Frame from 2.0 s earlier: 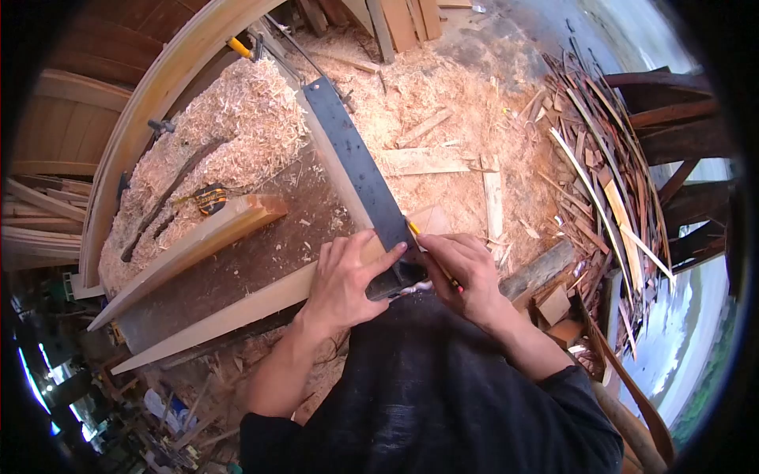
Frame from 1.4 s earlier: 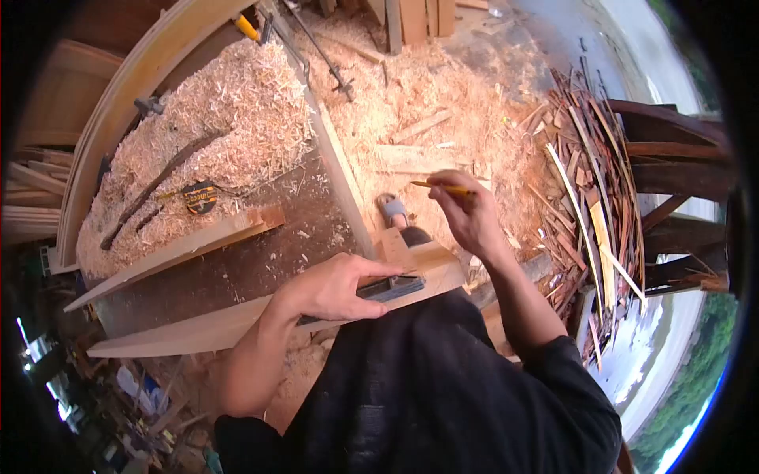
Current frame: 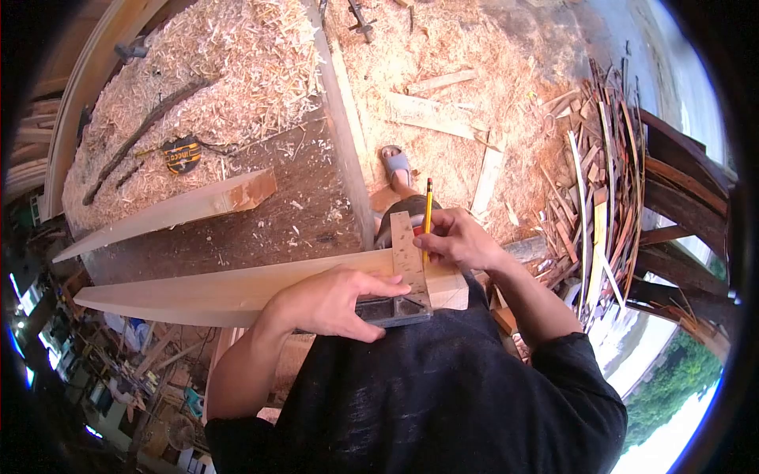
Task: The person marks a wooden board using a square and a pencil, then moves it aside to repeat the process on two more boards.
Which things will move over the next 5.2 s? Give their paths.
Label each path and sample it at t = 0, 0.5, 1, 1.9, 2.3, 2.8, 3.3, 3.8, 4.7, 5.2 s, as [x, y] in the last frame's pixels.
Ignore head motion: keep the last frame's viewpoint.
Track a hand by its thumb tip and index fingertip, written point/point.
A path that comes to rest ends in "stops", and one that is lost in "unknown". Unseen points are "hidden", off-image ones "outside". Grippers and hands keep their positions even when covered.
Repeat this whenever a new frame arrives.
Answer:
metal try square: [406, 278] [407, 277] [395, 314] [377, 246] [392, 212] [385, 189] [392, 183] [387, 177] [397, 191] [395, 241]
yellow pencil: [427, 220] [431, 217] hidden hidden [479, 262] [445, 263] [443, 257] [439, 255] [446, 320] [430, 309]
long rabbeted wooden board: [237, 293] [237, 294] [187, 316] [267, 260] stops
left hand: [377, 334]/[406, 289] [377, 337]/[407, 292] [380, 337]/[403, 304] [371, 309]/[386, 295] [377, 302]/[402, 280] [374, 299]/[402, 269] [381, 297]/[407, 268] [391, 279]/[407, 263] [382, 295]/[411, 269] [376, 325]/[388, 305]
right hand: [416, 242]/[408, 237] [419, 242]/[412, 232] [492, 262]/[479, 247] [489, 212]/[472, 211] [486, 254]/[461, 231] [433, 255]/[440, 235] [436, 255]/[439, 232] [433, 255]/[433, 231] [437, 309]/[438, 291] [412, 311]/[412, 304]

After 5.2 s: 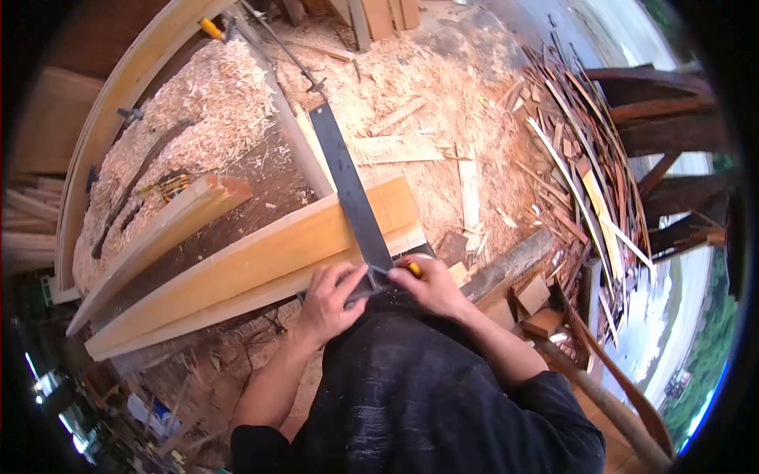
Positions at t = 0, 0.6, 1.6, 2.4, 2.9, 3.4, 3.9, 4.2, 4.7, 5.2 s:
metal try square: [353, 201] [345, 302] [375, 245] [374, 244] [373, 242] [392, 234] [396, 232] stops
yellow pencil: [414, 269] [422, 265] [364, 144] [373, 164] [375, 170] [392, 151] [395, 153] [395, 153] [395, 157] [402, 159]
left hand: [362, 301]/[364, 267] [297, 281]/[279, 270] [390, 261]/[361, 252] [388, 259]/[360, 250] [389, 259]/[362, 249] [405, 255]/[377, 244] [413, 253]/[383, 241] stops
right hand: [394, 271]/[395, 271] [422, 284]/[408, 272] [339, 129]/[349, 161] [372, 191]/[365, 193] [372, 198]/[367, 197] [389, 179]/[382, 177] [396, 178]/[388, 179] [395, 179]/[388, 178] [396, 180]/[388, 182] [399, 181]/[394, 182]

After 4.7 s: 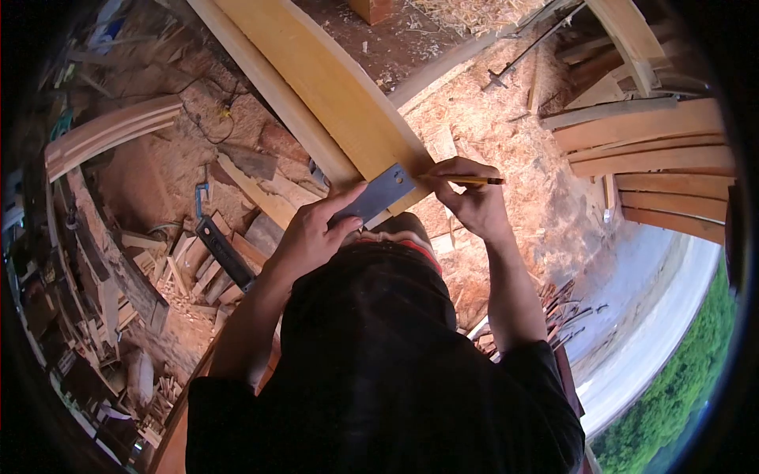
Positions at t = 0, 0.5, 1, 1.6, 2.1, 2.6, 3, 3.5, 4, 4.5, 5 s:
metal try square: [376, 196] [378, 197] [345, 157] [381, 173] [379, 171] [378, 163] [382, 164] [371, 153] [375, 161] [378, 168] [539, 201]
yellow pencil: [463, 179] [461, 187] [459, 205] [456, 223] [458, 222] [459, 224] [497, 217] [430, 184] [420, 159] [508, 218] [557, 259]
long rabbeted wooden board: [306, 81] [306, 81] [306, 81] [306, 81] [306, 81] [306, 81] [306, 81] [306, 81] [306, 81] [306, 81] [232, 28]
left hand: [358, 220]/[361, 184] [360, 220]/[363, 186] [309, 109]/[308, 105] [372, 159]/[336, 101] stops
right hand: [437, 184]/[432, 175] [436, 188]/[433, 183] [414, 248]/[415, 240] [424, 220]/[421, 209] [424, 221]/[421, 206] [423, 220]/[420, 207] [476, 199]/[461, 194] [407, 172]/[403, 154] [406, 159]/[400, 140] [436, 228]/[428, 226] [547, 245]/[536, 245]

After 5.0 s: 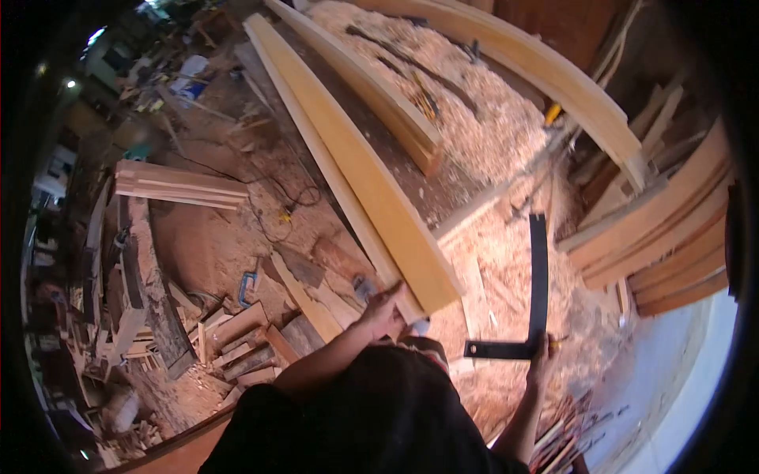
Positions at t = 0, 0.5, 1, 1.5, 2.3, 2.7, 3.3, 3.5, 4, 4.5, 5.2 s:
metal try square: [537, 302] [513, 322] [515, 319] [521, 341] [507, 376] [541, 366] [570, 253] [564, 269] [554, 310] [568, 288] [564, 290]
yellow pencil: [554, 344] [543, 343] [533, 342] [520, 364] [496, 401] [521, 393] [519, 318] [510, 320] [499, 346] [512, 322] [510, 325]
long rabbeted wooden board: [350, 166] [313, 166] [306, 138] [324, 112] stops
long rabbeted wooden board: [362, 85] [362, 85] [362, 85] [362, 85] [415, 146] [449, 191] [442, 169] [422, 141] [421, 144] [426, 143] [431, 146]
left hand: [400, 283]/[408, 282] [351, 279]/[364, 278] [349, 207]/[344, 205] [387, 171]/[360, 163] [428, 144]/[442, 123] [494, 260]/[499, 236] [561, 252]/[558, 266] [557, 263]/[550, 278] [531, 269]/[529, 262] [508, 282]/[538, 279] [506, 283]/[538, 287]
right hand: [545, 334]/[537, 336] [522, 340]/[516, 348] [525, 337]/[517, 344] [529, 361]/[522, 368] [494, 398]/[484, 398] [521, 381]/[511, 378] [490, 309]/[541, 311] [492, 323]/[526, 323] [489, 342]/[508, 354] [502, 318]/[530, 324] [500, 325]/[528, 327]

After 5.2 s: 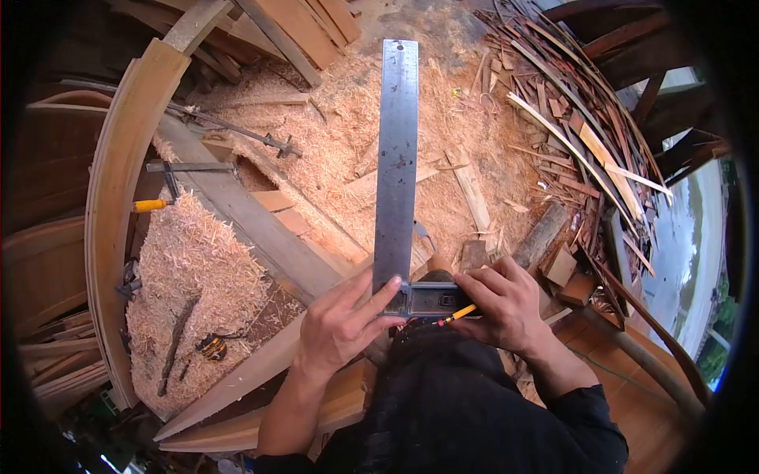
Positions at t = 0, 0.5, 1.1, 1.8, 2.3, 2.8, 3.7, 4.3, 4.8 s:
metal try square: [395, 196] [395, 195] [394, 202] [404, 209] [425, 195] [444, 232] [441, 223] [357, 349] [352, 255]
yellow pencil: [458, 314] [494, 288] [449, 324] [470, 294] hidden hidden hidden [404, 285] [474, 251]
long rabbeted wooden board: [255, 370] [256, 372] [257, 374] [232, 392] [228, 405] [250, 402] [263, 359] [295, 368] [363, 289]
left hand: [400, 327]/[400, 278] [398, 323]/[397, 278] [398, 323]/[399, 279] [402, 324]/[396, 281] [272, 431]/[251, 448] [241, 385]/[244, 390] [322, 315]/[290, 292] [346, 347]/[327, 317] [353, 284]/[345, 261]
right hand: [456, 325]/[459, 278] [479, 284]/[469, 273] [439, 314]/[429, 292] [438, 298]/[444, 284] [409, 219]/[405, 180] [444, 252]/[434, 245] [421, 220]/[420, 221] [427, 323]/[397, 318] [460, 239]/[447, 221]

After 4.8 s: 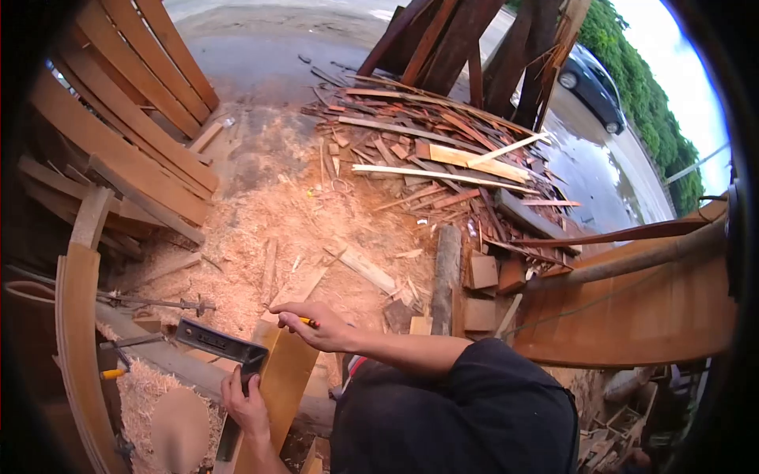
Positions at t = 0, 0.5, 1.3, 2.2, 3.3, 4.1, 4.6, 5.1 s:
metal try square: [243, 361] [241, 354] [245, 350] [246, 349] [247, 314] [300, 275] [267, 289] [252, 306]
yellow pencil: [302, 320] [281, 333] [274, 339] [282, 346] [236, 352] hidden hidden hidden
long rabbeted wooden board: [279, 385] [222, 445] [222, 414] [224, 415] [273, 399] outside outside outside
left hand: [255, 380]/[240, 367] [255, 380]/[239, 370] [258, 373]/[242, 367] [259, 375]/[242, 368] [268, 379]/[250, 369] [254, 378]/[229, 351] [281, 402]/[254, 400] [313, 420]/[291, 420]
right hand: [283, 318]/[275, 310] [281, 338]/[270, 327] [279, 343]/[265, 332] [290, 355]/[269, 342] [272, 387]/[253, 367] [330, 296]/[322, 290] [307, 315]/[307, 312] [288, 325]/[294, 319]

